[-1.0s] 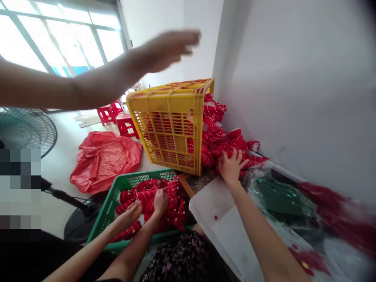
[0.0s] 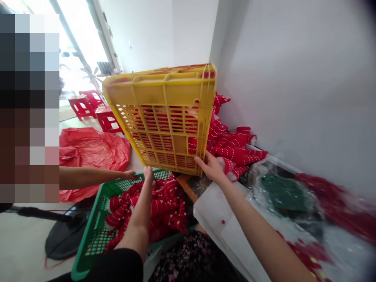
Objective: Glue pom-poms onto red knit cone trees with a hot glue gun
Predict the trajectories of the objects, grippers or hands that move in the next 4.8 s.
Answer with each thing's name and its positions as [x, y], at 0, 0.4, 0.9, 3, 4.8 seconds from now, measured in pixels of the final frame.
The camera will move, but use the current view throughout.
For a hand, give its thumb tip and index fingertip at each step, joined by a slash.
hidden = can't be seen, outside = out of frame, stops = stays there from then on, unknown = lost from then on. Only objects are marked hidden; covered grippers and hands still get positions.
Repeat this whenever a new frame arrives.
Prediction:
yellow plastic crate: [164, 121] [164, 119] [171, 122] [154, 124] [154, 124]
green plastic basket of red cones: [135, 218] [102, 242] [81, 236] stops
left hand: [157, 160]/[154, 159] [155, 178]/[154, 174] [165, 168]/[162, 164] [204, 212]/[195, 194] [219, 239]/[219, 226]
right hand: [195, 157]/[193, 152] [195, 155]/[196, 159] [198, 159]/[199, 163] unknown

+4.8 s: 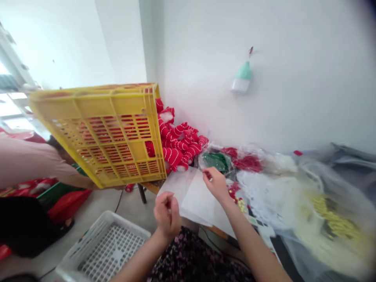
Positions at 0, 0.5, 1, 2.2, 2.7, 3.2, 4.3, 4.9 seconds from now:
red knit cone tree: hidden hidden hidden hidden hidden hidden [215, 171] [223, 167]
white hot glue gun: [264, 233] [264, 233] [264, 233] [264, 229] [268, 213] [317, 248] [260, 202] [256, 200]
left hand: [175, 199]/[174, 191] [194, 191]/[196, 179] [127, 204]/[113, 193] [225, 155]/[228, 157] unknown
right hand: [205, 175]/[201, 173] [242, 182]/[234, 178] [231, 205]/[224, 202] [288, 248]/[286, 246] [262, 225]/[276, 237] [310, 250]/[289, 240] [252, 200]/[242, 206] [249, 199]/[244, 206]

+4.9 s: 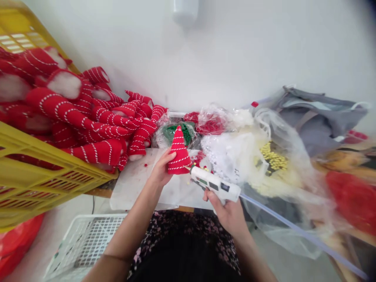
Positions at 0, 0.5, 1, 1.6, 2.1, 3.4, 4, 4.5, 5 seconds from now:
red knit cone tree: [179, 154] [177, 153] [180, 157] [178, 157] [179, 158] [181, 162] [180, 163] [180, 164] [182, 169]
white hot glue gun: [216, 187] [218, 190] [217, 185] [223, 184] [222, 185] [213, 182] [218, 182] stops
left hand: [177, 154]/[180, 148] [175, 151]/[176, 148] [177, 154]/[179, 148] [171, 153]/[178, 149] [171, 155]/[179, 151] [179, 157]/[178, 150] [175, 159]/[179, 151] [174, 160]/[181, 154] [178, 165]/[181, 156]
right hand: [208, 192]/[205, 198] [209, 195]/[206, 193] [209, 191]/[205, 197] [214, 188]/[208, 192] [214, 190]/[209, 198] [205, 188]/[203, 185] [210, 187]/[206, 188] [211, 186]/[208, 195] [209, 187]/[205, 191]

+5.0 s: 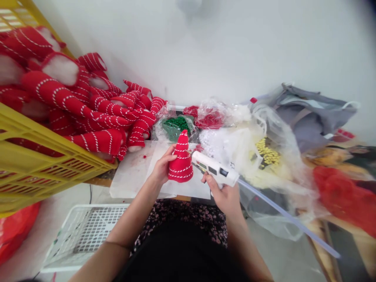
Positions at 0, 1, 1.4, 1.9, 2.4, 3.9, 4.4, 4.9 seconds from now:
red knit cone tree: [181, 160] [181, 163] [155, 158] [167, 165] [175, 166] [177, 167] stops
white hot glue gun: [216, 172] [215, 172] [207, 186] stops
small yellow pom-poms: hidden hidden [203, 165] [200, 163] [191, 155] [189, 157] [186, 167] [197, 159]
left hand: [177, 156]/[180, 148] [175, 158]/[178, 150] [149, 153]/[154, 148] [162, 160]/[167, 152] [171, 162]/[175, 155] [171, 161]/[178, 156] stops
right hand: [206, 176]/[203, 180] [207, 176]/[206, 176] [206, 188]/[216, 199] [202, 165]/[198, 165] [190, 157]/[191, 157] [191, 160]/[188, 159] [187, 164]/[189, 163] [197, 160]/[194, 157]

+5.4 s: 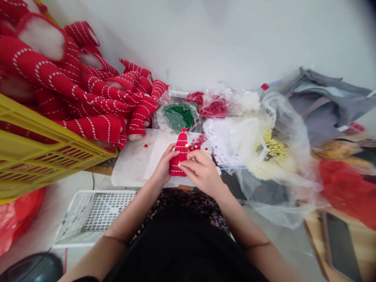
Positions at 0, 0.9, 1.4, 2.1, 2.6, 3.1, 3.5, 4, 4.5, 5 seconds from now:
red knit cone tree: [180, 155] [181, 157] [164, 150] [169, 152] [170, 154] [171, 156] stops
small yellow pom-poms: [198, 148] [186, 148] hidden hidden hidden hidden hidden hidden hidden hidden
small green pom-poms: hidden hidden hidden [186, 137] [177, 143] [177, 146] [179, 137] [181, 136] [179, 141] [176, 140]
left hand: [180, 152]/[179, 147] [179, 153]/[179, 147] [160, 147]/[160, 142] [164, 148]/[167, 142] [165, 150]/[169, 142] [167, 151]/[170, 143] [170, 152]/[174, 144] [172, 153]/[176, 145] [169, 152]/[171, 146] [171, 152]/[172, 146]
right hand: [184, 163]/[181, 165] [184, 153]/[181, 154] [185, 129]/[182, 129] [183, 137]/[183, 136] [174, 147]/[174, 142] [178, 143]/[176, 144] [177, 138]/[177, 137] [181, 136]/[179, 136] [182, 141]/[182, 139] [179, 142]/[174, 139]

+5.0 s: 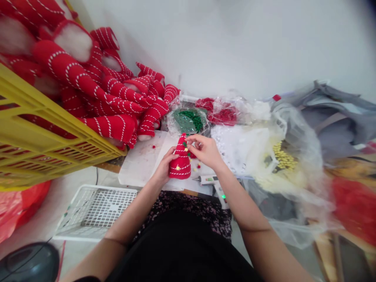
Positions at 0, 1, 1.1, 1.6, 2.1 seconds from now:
red knit cone tree: [180, 160] [170, 155] [171, 156] [174, 156] [174, 157]
small green pom-poms: [185, 143] [201, 149] hidden hidden hidden
left hand: [180, 155]/[180, 149] [167, 152]/[168, 145] [167, 152]/[169, 145] [170, 151]/[173, 147] [172, 152]/[176, 147]
right hand: [188, 146]/[183, 143] [204, 149]/[200, 152] [200, 155]/[197, 156] [192, 155]/[193, 153] [181, 168]/[177, 168]

